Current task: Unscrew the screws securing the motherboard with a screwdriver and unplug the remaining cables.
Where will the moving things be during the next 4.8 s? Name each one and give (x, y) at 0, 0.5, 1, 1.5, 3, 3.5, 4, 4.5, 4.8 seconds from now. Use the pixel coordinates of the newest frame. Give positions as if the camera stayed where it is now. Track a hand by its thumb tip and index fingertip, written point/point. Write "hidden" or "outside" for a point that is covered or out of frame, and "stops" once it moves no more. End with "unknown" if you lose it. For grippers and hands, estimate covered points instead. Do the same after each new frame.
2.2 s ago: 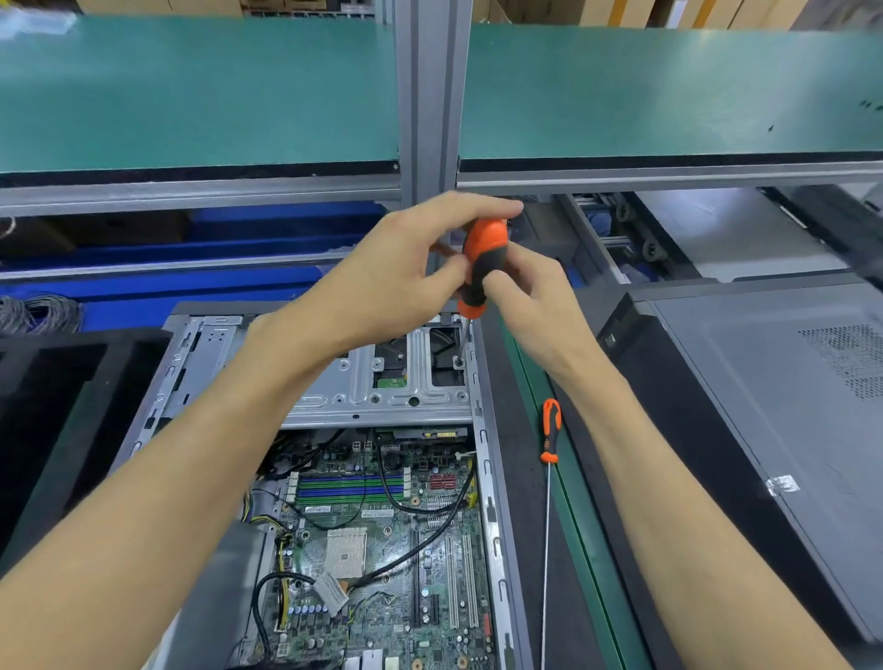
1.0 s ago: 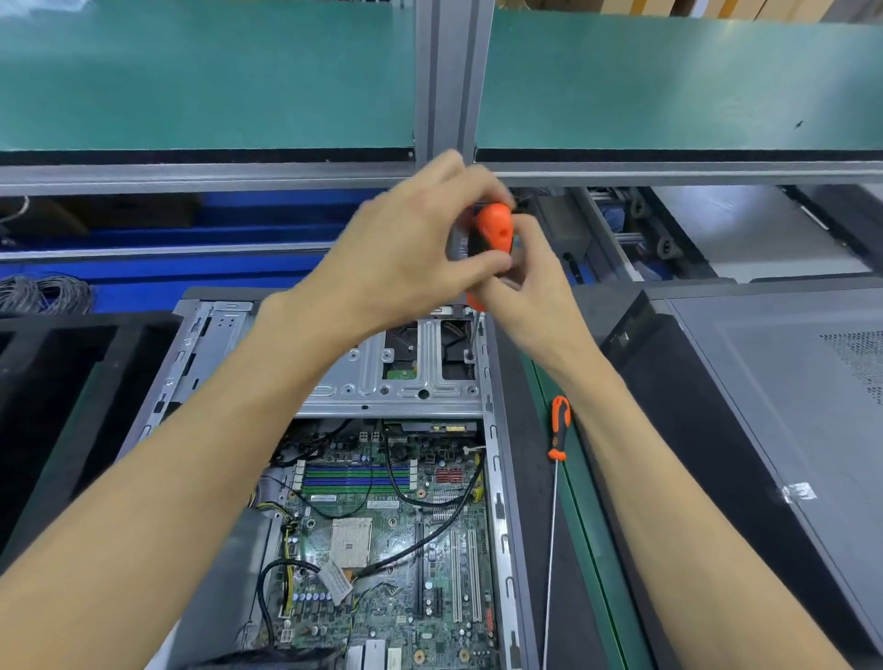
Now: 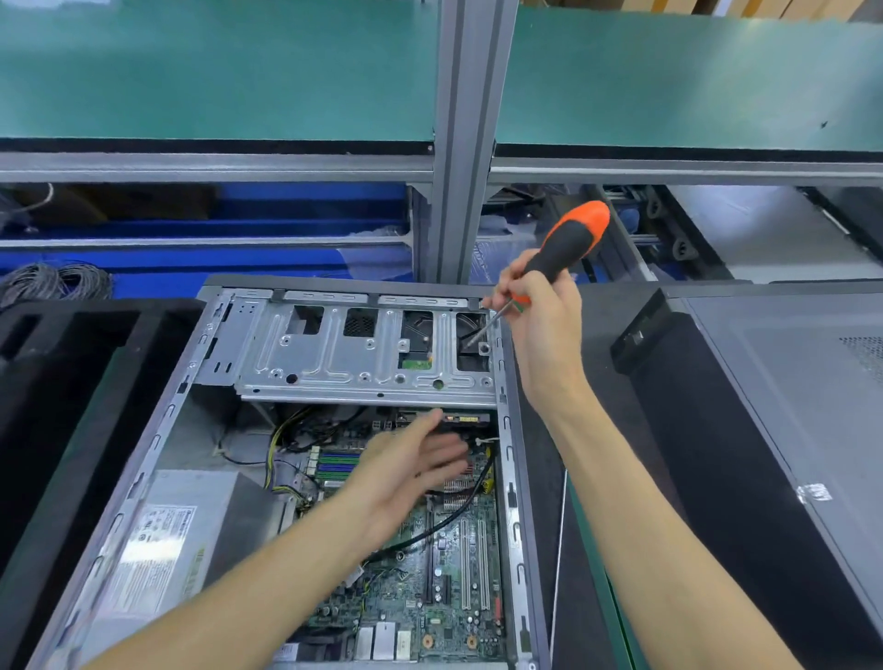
short orange and black screwdriver: (530, 287) (543, 278) (446, 308) (464, 296) (564, 290) (542, 288) (535, 287) (534, 286) (555, 266)
left hand: (445, 415)/(444, 430) (441, 417)/(443, 423) (459, 467)/(465, 494) (388, 383)/(392, 388) (428, 350)/(430, 344) (442, 335)/(459, 333) stops
right hand: (508, 288)/(513, 275) (517, 283)/(525, 271) (427, 314)/(429, 300) (441, 304)/(445, 291) (542, 291)/(554, 278) (525, 288)/(532, 277) (516, 289)/(521, 278) (516, 288)/(522, 277) (533, 265)/(540, 252)

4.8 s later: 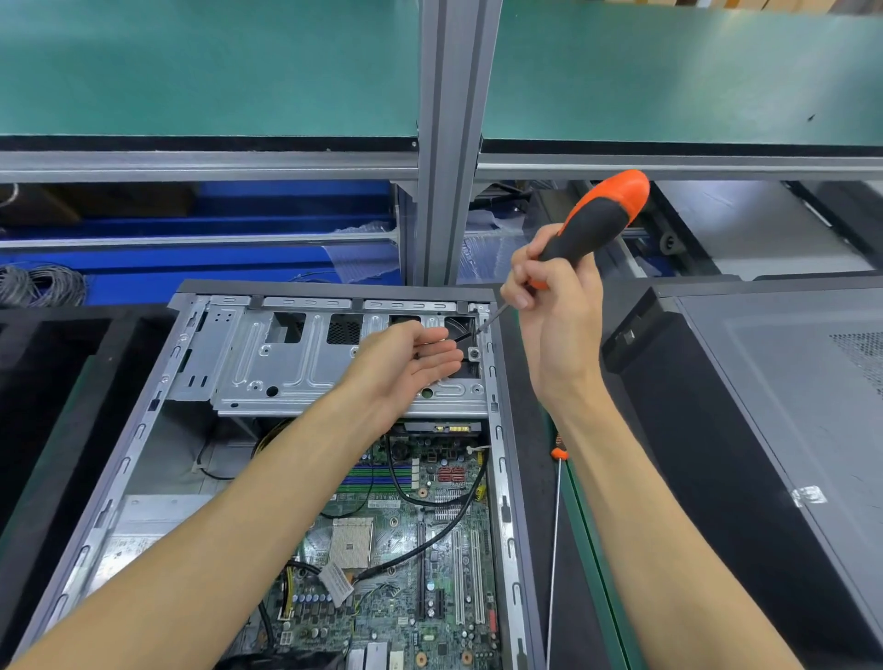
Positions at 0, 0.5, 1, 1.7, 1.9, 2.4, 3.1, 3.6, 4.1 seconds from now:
short orange and black screwdriver: (546, 271) (526, 278) (519, 283) (533, 262) (438, 271) (145, 313) (693, 357) (675, 414) (646, 411)
left hand: (430, 341)/(446, 339) (428, 339)/(446, 338) (427, 339)/(445, 338) (417, 346)/(388, 365) (309, 348)/(321, 360) (56, 454)/(44, 445) (546, 397)/(564, 400) (559, 438)/(565, 439) (538, 465)/(541, 450)
right hand: (522, 270)/(530, 257) (503, 280)/(508, 271) (500, 286)/(502, 273) (507, 259)/(520, 244) (416, 263)/(429, 251) (115, 315)/(128, 303) (668, 342)/(687, 335) (653, 410)/(664, 400) (627, 409)/(637, 399)

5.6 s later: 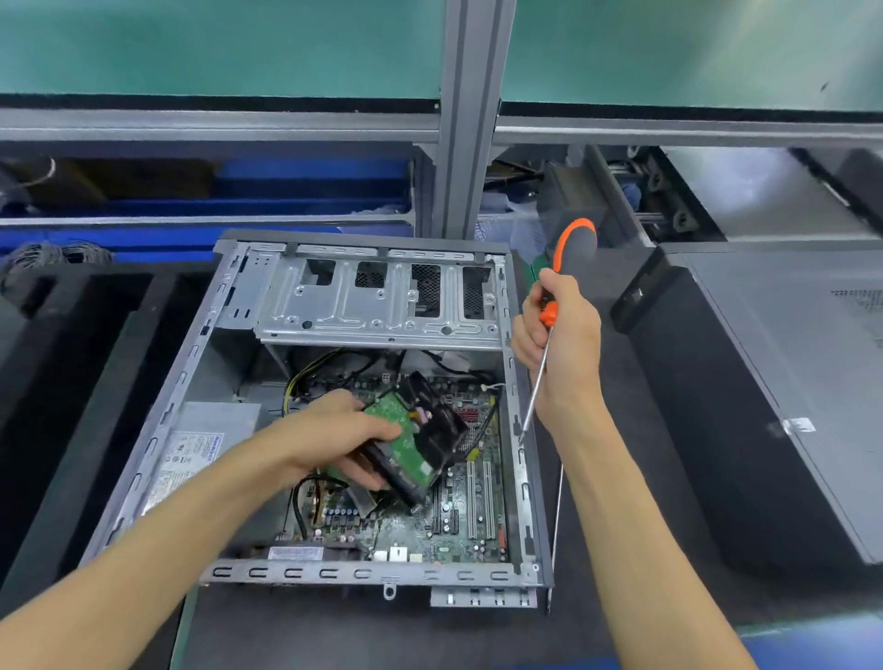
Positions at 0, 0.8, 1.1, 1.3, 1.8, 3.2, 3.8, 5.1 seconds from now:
short orange and black screwdriver: (552, 309) (614, 333) (608, 453) (608, 488) (593, 481) hidden hidden (567, 404)
long orange and black screwdriver: (560, 483) (560, 483) (560, 483) (560, 483) (560, 483) (464, 214) (441, 248) (430, 251)
hard drive with green circuit board: (411, 439) (397, 481) stops
left hand: (404, 439)/(390, 443) (385, 462)/(344, 460) (523, 360)/(480, 381) (524, 385)/(494, 405) (483, 355)/(460, 385) (394, 362)/(375, 392) (391, 377)/(371, 405) (390, 372)/(370, 399)
right hand: (537, 275)/(536, 308) (612, 292)/(604, 326) (587, 417)/(622, 448) (583, 459)/(612, 471) (555, 451)/(581, 437) (465, 241)/(462, 263) (485, 204)/(451, 229) (477, 210)/(443, 235)

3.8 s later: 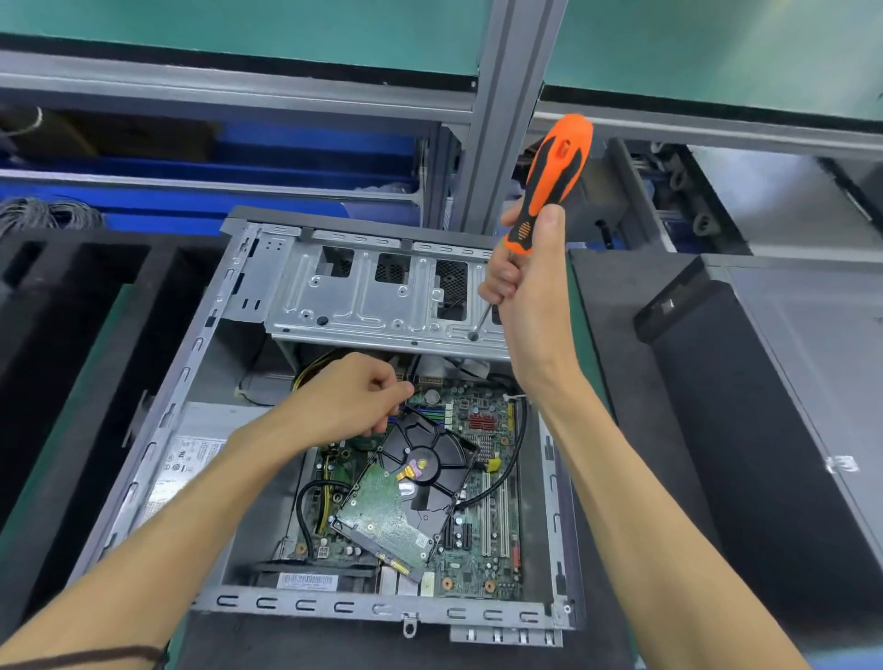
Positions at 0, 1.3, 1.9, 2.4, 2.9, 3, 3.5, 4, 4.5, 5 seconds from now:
long orange and black screwdriver: (510, 265) (501, 270) (500, 255) (496, 278) (508, 262) (501, 263) (510, 256) (515, 272) (505, 273) (541, 220)
left hand: (411, 383)/(389, 413) (410, 377)/(387, 406) (408, 372)/(387, 403) (510, 216)/(532, 108) (546, 181)/(585, 136) (576, 174)/(526, 138) (583, 204)/(614, 176) (543, 140)/(539, 106) (570, 217)/(524, 159) (431, 375)/(439, 385)
right hand: (545, 207)/(496, 229) (535, 213)/(487, 237) (486, 222)/(515, 247) (514, 225)/(469, 252) (509, 250)/(494, 237) (468, 273)/(492, 272) (473, 273)/(507, 313) (483, 281)/(487, 277) (466, 289)/(494, 298) (515, 241)/(510, 236)

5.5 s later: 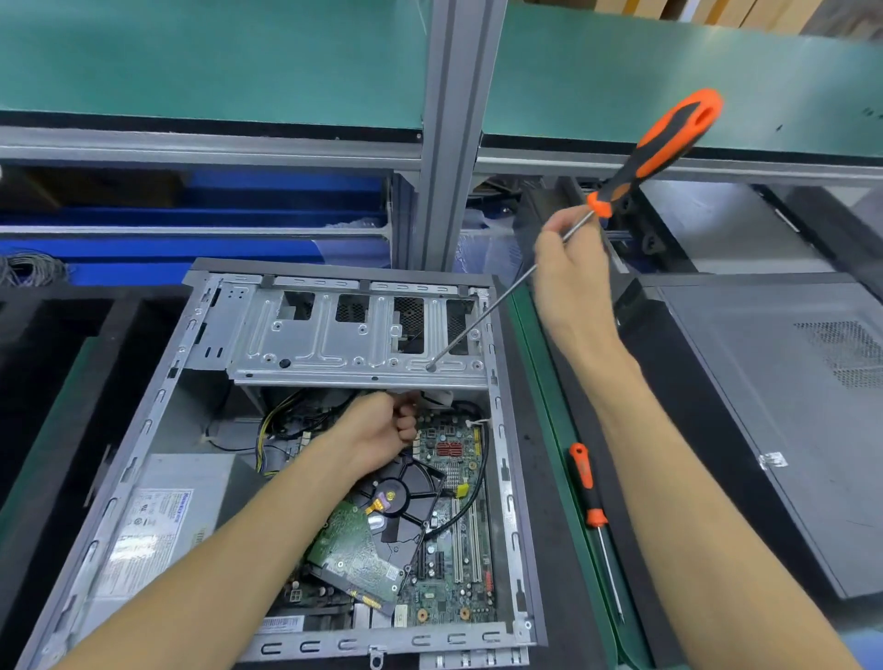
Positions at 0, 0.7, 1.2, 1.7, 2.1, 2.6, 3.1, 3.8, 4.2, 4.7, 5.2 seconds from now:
long orange and black screwdriver: (579, 225) (615, 401) (605, 447) (627, 457) (618, 456) stops
hard drive with green circuit board: (375, 525) (375, 525) (375, 525) (375, 525) (375, 525) (375, 523) (401, 472) (438, 422) (441, 423) stops
small silver screw: (430, 367) hidden hidden (550, 458) hidden hidden hidden hidden hidden hidden hidden
left hand: (409, 402)/(421, 397) (572, 406)/(568, 421) (544, 434)/(547, 438) (557, 375)/(571, 392) (407, 414)/(394, 424) (387, 505)/(351, 496) (381, 446)/(380, 437) (410, 432)/(413, 396) (407, 427)/(412, 407) (404, 405)/(432, 406) (434, 461)/(434, 422)
right hand: (553, 235)/(546, 239) (603, 390)/(581, 395) (613, 440)/(604, 434) (615, 423)/(621, 415) (455, 379)/(454, 384) (424, 483)/(428, 472) (468, 362)/(461, 366) (498, 349)/(485, 363) (498, 351)/(485, 365) stops

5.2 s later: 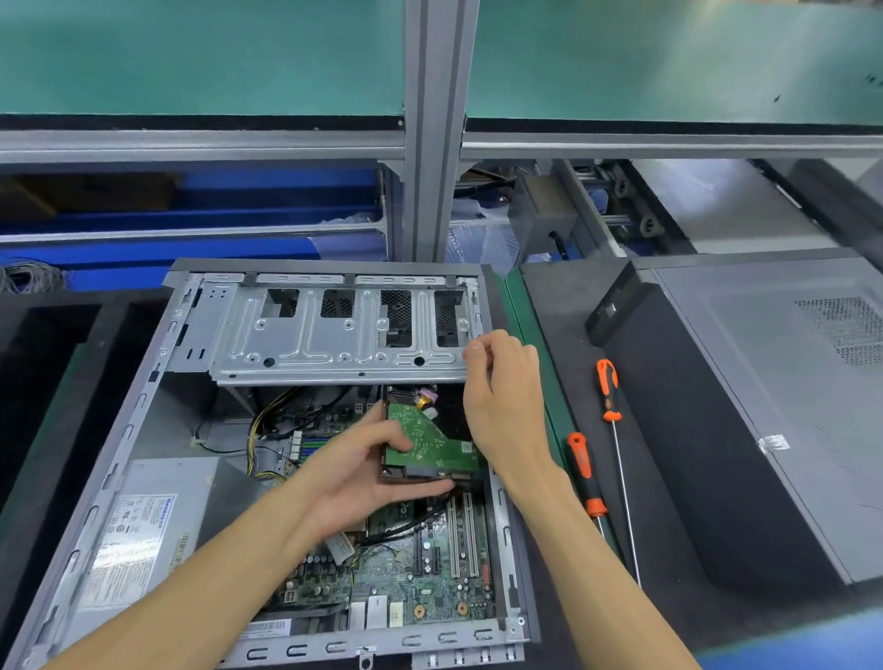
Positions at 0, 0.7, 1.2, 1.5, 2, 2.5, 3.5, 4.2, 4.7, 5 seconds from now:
hard drive with green circuit board: (432, 421) (427, 434) (427, 426) (421, 422) (421, 351) (418, 342) stops
left hand: (422, 458)/(423, 417) (415, 465)/(408, 425) (416, 448)/(404, 421) (409, 446)/(407, 419) (408, 408)/(416, 395) (410, 391)/(420, 395) (398, 449)/(362, 409) (359, 574)/(398, 466) (369, 477)/(386, 417) (369, 446)/(390, 413)
right hand: (479, 345)/(467, 360) (480, 344)/(468, 364) (484, 346)/(471, 366) (486, 347)/(473, 368) (483, 346)/(473, 368) (479, 348)/(469, 367) (456, 361)/(455, 383) stops

